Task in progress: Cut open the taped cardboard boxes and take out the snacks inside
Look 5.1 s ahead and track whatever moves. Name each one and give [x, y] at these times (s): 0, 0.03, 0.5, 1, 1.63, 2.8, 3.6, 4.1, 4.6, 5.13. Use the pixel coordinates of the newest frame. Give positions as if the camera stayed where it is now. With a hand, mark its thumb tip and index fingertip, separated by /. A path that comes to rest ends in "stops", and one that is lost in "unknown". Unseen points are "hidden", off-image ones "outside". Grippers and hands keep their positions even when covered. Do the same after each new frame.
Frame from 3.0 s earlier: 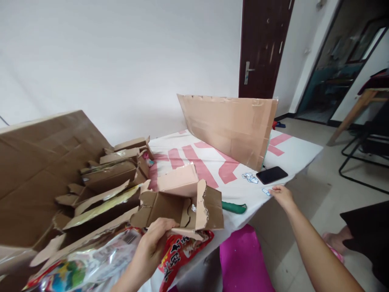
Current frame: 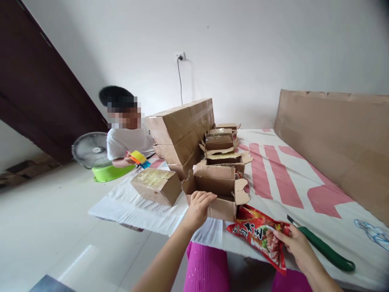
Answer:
small cardboard box with torn flaps: [214, 193] [214, 193] [213, 196] [213, 193] [213, 174] [212, 156] stops
red snack bag: hidden hidden [264, 269] [219, 231] [224, 202] [211, 177] stops
small taped cardboard box: [156, 186] [156, 186] [156, 186] [156, 186] [156, 186] [155, 184] [223, 210] [265, 213] stops
green utility knife: [322, 246] [322, 246] [322, 246] [322, 246] [322, 246] [322, 246] [322, 246] [325, 246] [315, 241] [335, 221]
left hand: [207, 202]/[217, 197] [206, 203]/[216, 198] [210, 214]/[214, 205] [200, 226]/[202, 223] [218, 201]/[221, 196] [181, 181]/[178, 176] [202, 206]/[198, 200] [237, 216]/[233, 206] [240, 208]/[235, 199] [243, 211]/[234, 198]

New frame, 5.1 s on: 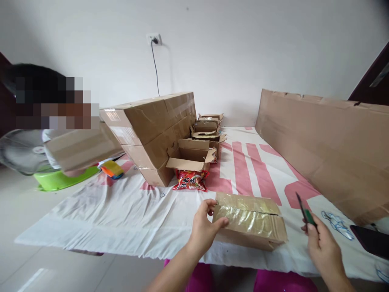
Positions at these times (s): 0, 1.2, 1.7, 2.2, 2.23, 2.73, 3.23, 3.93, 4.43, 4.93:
small taped cardboard box: [249, 220] [249, 222] [250, 223] [250, 225] [250, 225] [250, 225] [251, 228] [259, 234] [261, 238] [263, 238]
green utility knife: [309, 217] [269, 214] [256, 211] [241, 207] [239, 207] [236, 206] [241, 209] [272, 223] [311, 203] [308, 244]
left hand: [225, 219]/[216, 205] [224, 219]/[215, 210] [224, 219]/[215, 208] [224, 219]/[218, 215] [224, 219]/[218, 215] [224, 218]/[218, 214] [224, 220]/[219, 215] [230, 224]/[224, 212] [226, 249]/[237, 257] [235, 235]/[243, 237]
right hand: [308, 225]/[305, 213] [274, 213]/[268, 214] unknown

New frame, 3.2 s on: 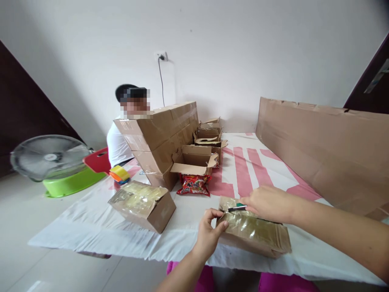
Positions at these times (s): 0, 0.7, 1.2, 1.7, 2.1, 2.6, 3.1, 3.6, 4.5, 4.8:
small taped cardboard box: [252, 228] [260, 233] [261, 236] [263, 236] [261, 228] [260, 229] [259, 238] [258, 229] [261, 240] [254, 231]
green utility knife: [241, 206] [269, 219] [306, 203] [302, 240] hidden hidden hidden hidden hidden [306, 244]
green and white tube: hidden hidden [257, 231] [257, 231] [257, 231] [257, 231] [257, 231] [257, 231] [252, 232] [260, 217]
left hand: [226, 220]/[221, 216] [232, 223]/[226, 213] [228, 246]/[238, 253] [236, 233]/[244, 235] [242, 238]/[238, 232] [239, 223]/[235, 198] [237, 239]/[228, 194] [239, 254]/[227, 199] [231, 265]/[233, 222] [223, 235]/[227, 230]
right hand: [247, 207]/[245, 207] [273, 216]/[272, 221] [310, 209]/[300, 202] [296, 226]/[289, 224] [277, 229]/[275, 225] [278, 224]/[284, 230] [294, 222]/[300, 240] [293, 231]/[286, 211] [263, 242]/[259, 233] [274, 223]/[263, 209]

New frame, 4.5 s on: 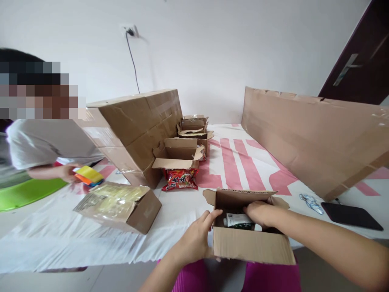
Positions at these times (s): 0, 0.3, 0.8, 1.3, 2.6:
small taped cardboard box: [248, 226] [242, 219] [229, 205] [229, 197] [228, 198]
green and white tube: [240, 220] [247, 206] [284, 206] [254, 228] [254, 224]
left hand: [221, 254]/[222, 213] [212, 227]/[215, 221] [207, 190]/[202, 200] [207, 182]/[205, 191] [213, 192]/[205, 203]
right hand: [250, 227]/[247, 219] [260, 209]/[250, 197] [292, 212]/[289, 201] [260, 234]/[257, 218] [282, 221]/[284, 225]

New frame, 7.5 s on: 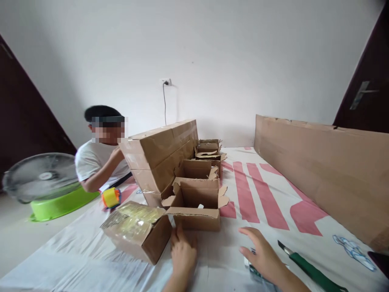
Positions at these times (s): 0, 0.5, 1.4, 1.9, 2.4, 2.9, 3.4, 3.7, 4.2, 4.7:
small taped cardboard box: [196, 204] [196, 204] [196, 204] [196, 204] [196, 204] [196, 204] [197, 186] stops
small taped cardboard box: [137, 230] [137, 230] [137, 230] [137, 230] [137, 230] [137, 230] [137, 230] [137, 230] [137, 230] [201, 250]
green and white tube: [258, 268] [276, 261] [243, 180] [213, 256] [201, 234] [206, 224] [203, 209] [201, 206] stops
left hand: [193, 234]/[183, 224] [251, 266]/[255, 234] [230, 184]/[232, 168] [198, 264]/[209, 241] [189, 247]/[193, 222] [200, 233]/[207, 217] [198, 214]/[205, 203] [201, 214]/[202, 201] [131, 222]/[124, 219] [166, 232]/[168, 225]
right hand: [243, 247]/[239, 229] [284, 270]/[272, 244] [244, 187]/[248, 175] [234, 266]/[230, 246] [232, 263]/[230, 262] [233, 266]/[230, 264] [232, 264]/[229, 264] [232, 263]/[230, 265] [231, 264]/[230, 266] [232, 290]/[237, 243]

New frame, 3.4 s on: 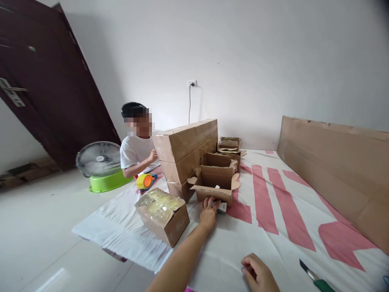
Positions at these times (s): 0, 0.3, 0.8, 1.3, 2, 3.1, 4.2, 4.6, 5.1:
small taped cardboard box: [162, 215] [162, 215] [162, 215] [216, 245] [267, 254] [267, 257] [258, 257] [266, 259] [264, 257]
green utility knife: [320, 282] [320, 282] [320, 282] [320, 282] outside [326, 282] [311, 259] [353, 283] [343, 267]
left hand: [213, 211]/[220, 201] [215, 212]/[218, 200] [157, 206]/[152, 202] [185, 221]/[186, 215] [234, 253]/[234, 238] [236, 239]/[237, 242] stops
right hand: [244, 268]/[241, 268] [244, 267]/[242, 270] [244, 268]/[242, 269] outside/[251, 248] [326, 291]/[317, 278] [327, 273]/[321, 264] [280, 253]/[264, 241] [313, 268]/[288, 255] [324, 265]/[286, 240]

